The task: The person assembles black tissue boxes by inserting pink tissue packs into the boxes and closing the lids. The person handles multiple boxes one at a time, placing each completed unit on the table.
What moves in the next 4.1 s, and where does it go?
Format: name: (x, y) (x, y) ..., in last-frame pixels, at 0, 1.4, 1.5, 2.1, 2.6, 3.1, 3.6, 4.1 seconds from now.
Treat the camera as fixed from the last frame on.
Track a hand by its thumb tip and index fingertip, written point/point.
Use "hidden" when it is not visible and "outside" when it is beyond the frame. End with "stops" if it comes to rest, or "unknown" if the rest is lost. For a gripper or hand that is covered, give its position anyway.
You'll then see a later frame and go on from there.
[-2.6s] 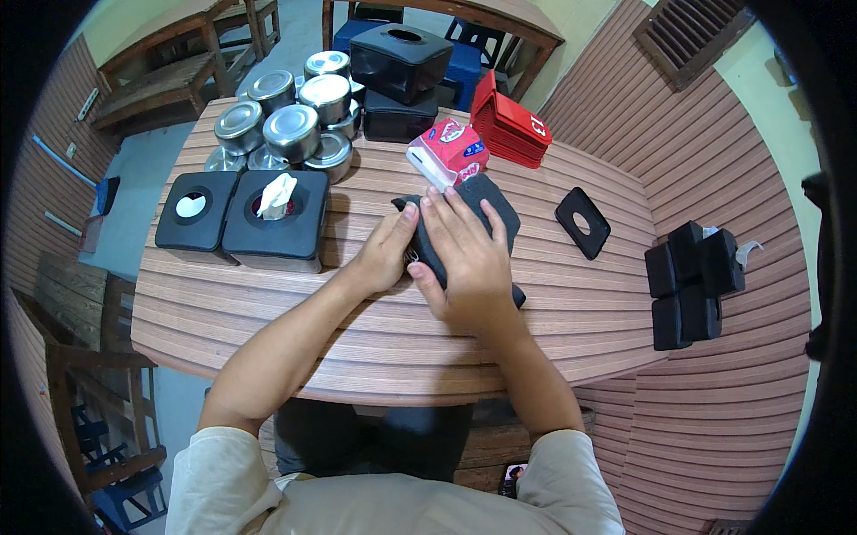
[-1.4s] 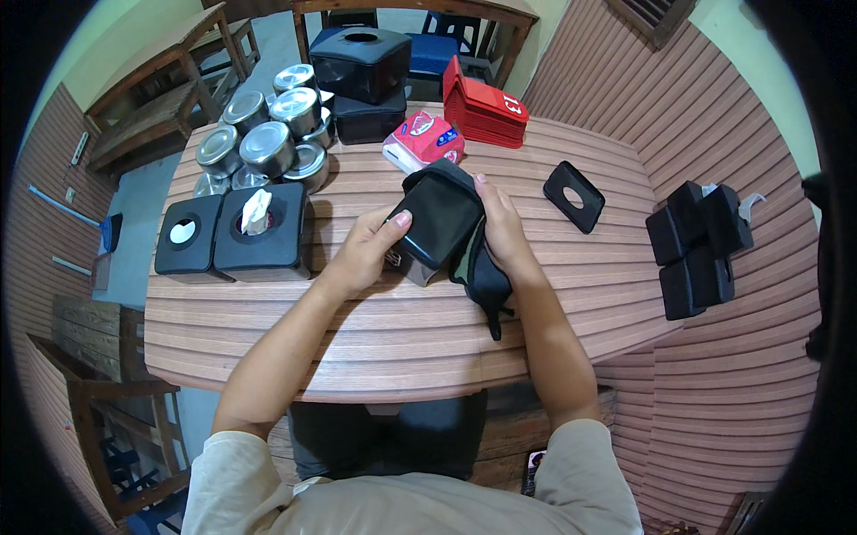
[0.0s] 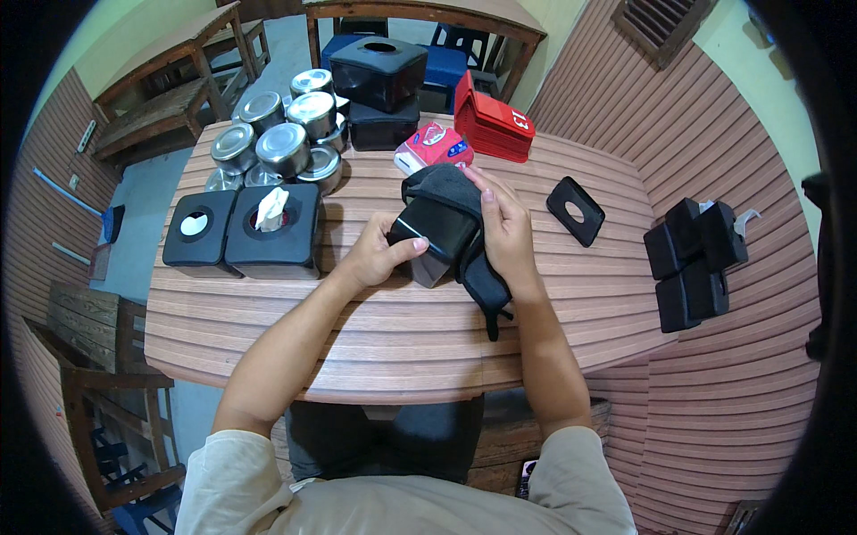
black tissue box: (433, 237) (421, 249) (427, 243) (438, 226) (454, 237) (419, 250) (430, 233) (402, 252)
dark grey and green cloth: (466, 227) (434, 208) (441, 216) (481, 255) (487, 227) (436, 203) (452, 198) (445, 217)
left hand: (423, 244)/(424, 249) (439, 272)/(443, 226) (441, 268)/(442, 231) (438, 272)/(436, 241) (451, 294)/(450, 225) (382, 191)/(415, 204) (383, 190)/(415, 224) (369, 191)/(412, 207)
right hand: (479, 189)/(464, 172) (428, 231)/(413, 207) (448, 206)/(429, 189) (483, 182)/(451, 193) (497, 197)/(478, 178) (431, 238)/(416, 218) (459, 197)/(445, 179) (400, 275)/(392, 243)

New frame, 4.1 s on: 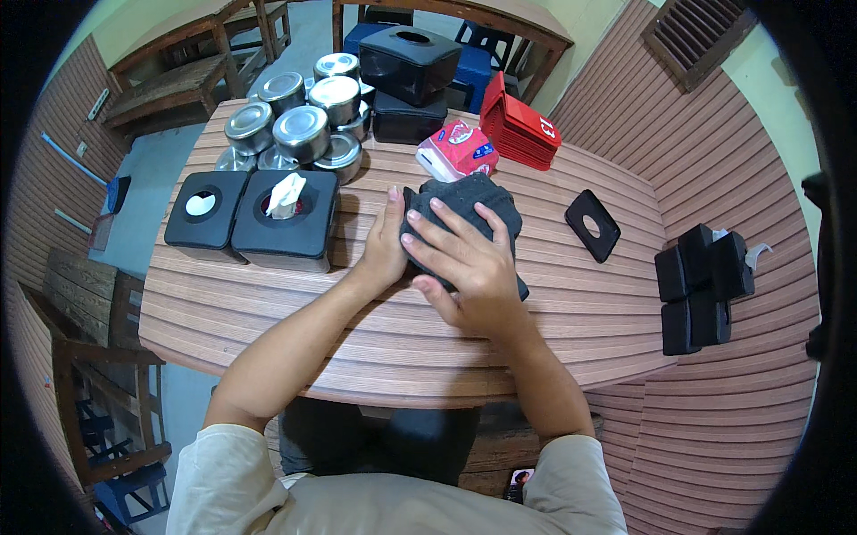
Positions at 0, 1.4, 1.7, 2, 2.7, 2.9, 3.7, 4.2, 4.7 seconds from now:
black tissue box: (418, 251) (464, 239) (463, 227) (463, 224) (449, 262) (442, 262) (445, 228) (438, 244) (437, 242)
dark grey and green cloth: (469, 221) (481, 204) (503, 253) (505, 259) (464, 213) (457, 212) (497, 243) (474, 208) (443, 221)
left hand: (391, 186)/(432, 206) (455, 218)/(464, 243) (443, 214)/(458, 239) (437, 218)/(453, 241) (443, 227)/(450, 203) (424, 215)/(436, 221) (407, 200)/(420, 212) (390, 184)/(427, 197) (404, 193)/(431, 193)
right hand: (416, 277)/(411, 242) (504, 204)/(481, 191) (521, 190)/(488, 175) (524, 189)/(488, 175) (469, 247)/(465, 207) (470, 240)/(462, 207) (515, 203)/(481, 212) (492, 218)/(490, 180) (405, 290)/(390, 239)

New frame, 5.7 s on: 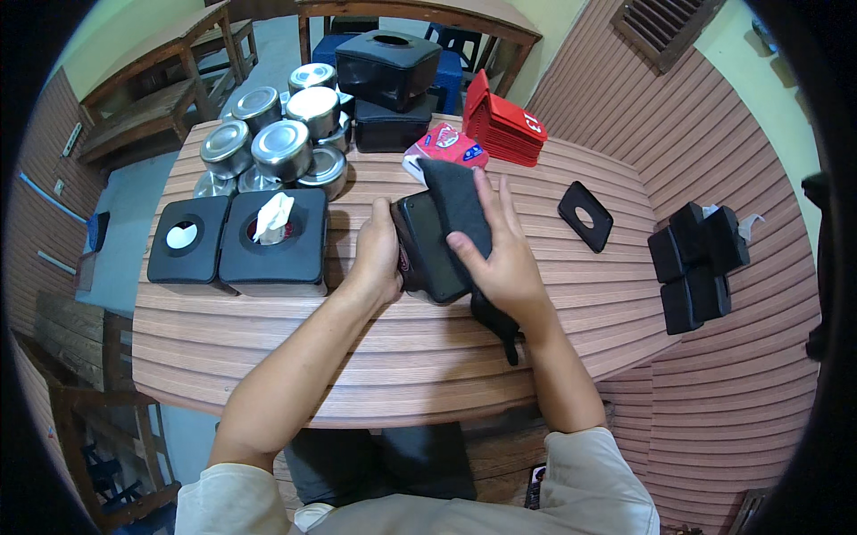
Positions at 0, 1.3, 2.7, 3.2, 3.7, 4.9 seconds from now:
black tissue box: (431, 247) (440, 240) (479, 224) (448, 262) (459, 249) (448, 218)
dark grey and green cloth: (463, 225) (497, 240) (516, 241) (470, 208) (481, 220) (496, 258)
left hand: (383, 196)/(420, 208) (370, 195)/(416, 197) (444, 222)/(464, 206) (434, 219)/(454, 210) (432, 209)/(448, 238) (391, 196)/(409, 192)
right hand: (452, 234)/(477, 177) (496, 203)/(479, 196) (541, 188)/(517, 177) (455, 259)/(450, 231) (497, 204)/(487, 185) (513, 195)/(483, 196)

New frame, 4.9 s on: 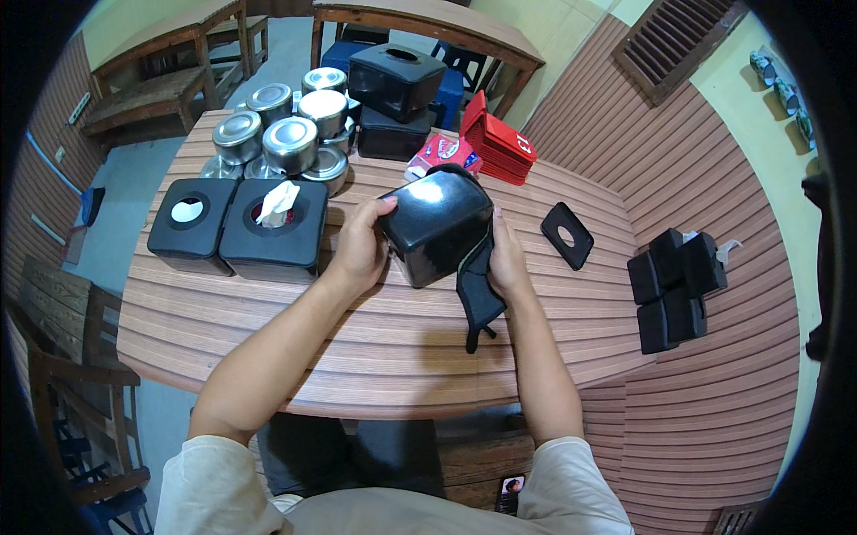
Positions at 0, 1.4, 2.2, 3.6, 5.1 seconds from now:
black tissue box: (437, 225) (423, 233) (453, 244) (421, 226) (432, 237)
dark grey and green cloth: (478, 267) (476, 250) (512, 233) (510, 254) (465, 328)
left hand: (386, 198)/(402, 197) (414, 205)/(409, 187) (442, 224)/(428, 185) (389, 186)/(445, 192) (407, 200)/(446, 212)
right hand: (499, 209)/(470, 208) (473, 220)/(461, 197) (497, 225)/(507, 199) (561, 221)/(554, 199) (432, 293)/(437, 217)

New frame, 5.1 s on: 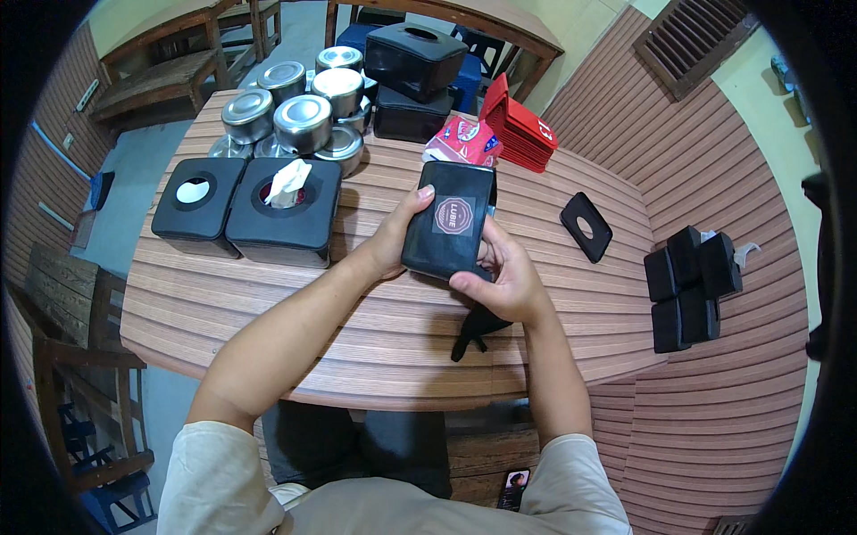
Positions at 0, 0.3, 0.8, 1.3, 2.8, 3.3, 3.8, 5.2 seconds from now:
black tissue box: (450, 222) (466, 198) (469, 193) (468, 194) (479, 203) (480, 201) (464, 208) (471, 204)
dark grey and green cloth: (482, 318) (485, 294) (475, 302) (476, 285) (503, 288) (493, 309) (499, 261) (517, 251)
left hand: (425, 183)/(464, 197) (447, 236)/(436, 154) (464, 219)/(432, 155) (455, 231)/(448, 165) (465, 253)/(465, 180) (470, 248)/(463, 179) (434, 184)/(433, 163) (446, 189)/(438, 173)
right hand: (449, 280)/(456, 201) (483, 219)/(489, 180) (436, 259)/(444, 244) (465, 237)/(478, 226) (504, 236)/(507, 218) (462, 252)/(471, 248) (504, 208)/(517, 197) (588, 198)/(583, 183)

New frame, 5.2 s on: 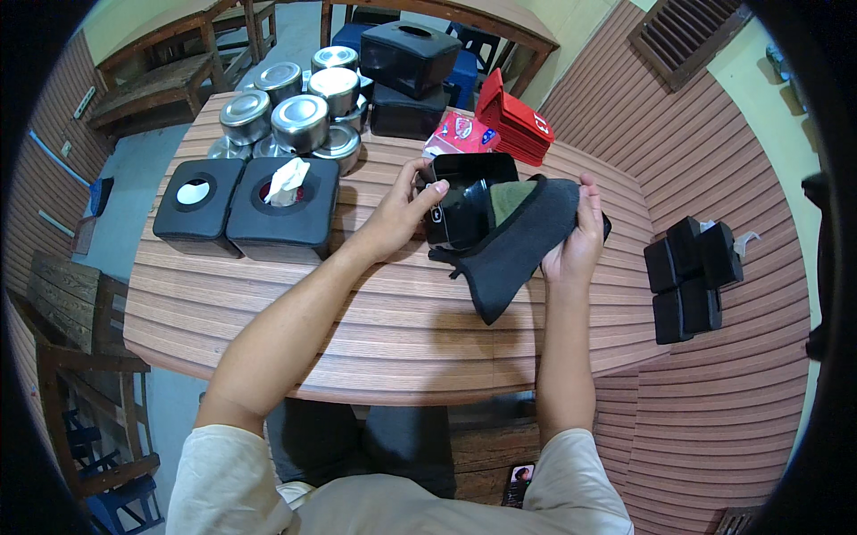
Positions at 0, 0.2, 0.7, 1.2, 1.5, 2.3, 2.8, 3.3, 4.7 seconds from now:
black tissue box: (469, 198) (475, 203) (465, 200) (479, 197) (473, 208) (481, 198) (481, 222) (474, 219) (486, 231)
dark grey and green cloth: (516, 243) (552, 224) (472, 204) (460, 217) (470, 210) (464, 224) (467, 231) (456, 225) (470, 250)
left hand: (443, 184)/(435, 169) (445, 188)/(435, 169) (444, 190)/(432, 167) (449, 204)/(440, 166) (452, 211)/(448, 173) (453, 207)/(447, 169) (454, 212)/(454, 170) (447, 205)/(446, 164) (456, 218)/(460, 178)
right hand: (584, 189)/(579, 175) (627, 173)/(624, 158) (479, 189)/(480, 176) (447, 220)/(448, 186) (461, 217)/(476, 190) (454, 227)/(450, 199) (455, 203)/(452, 194) (449, 187)/(453, 180) (475, 257)/(462, 234)

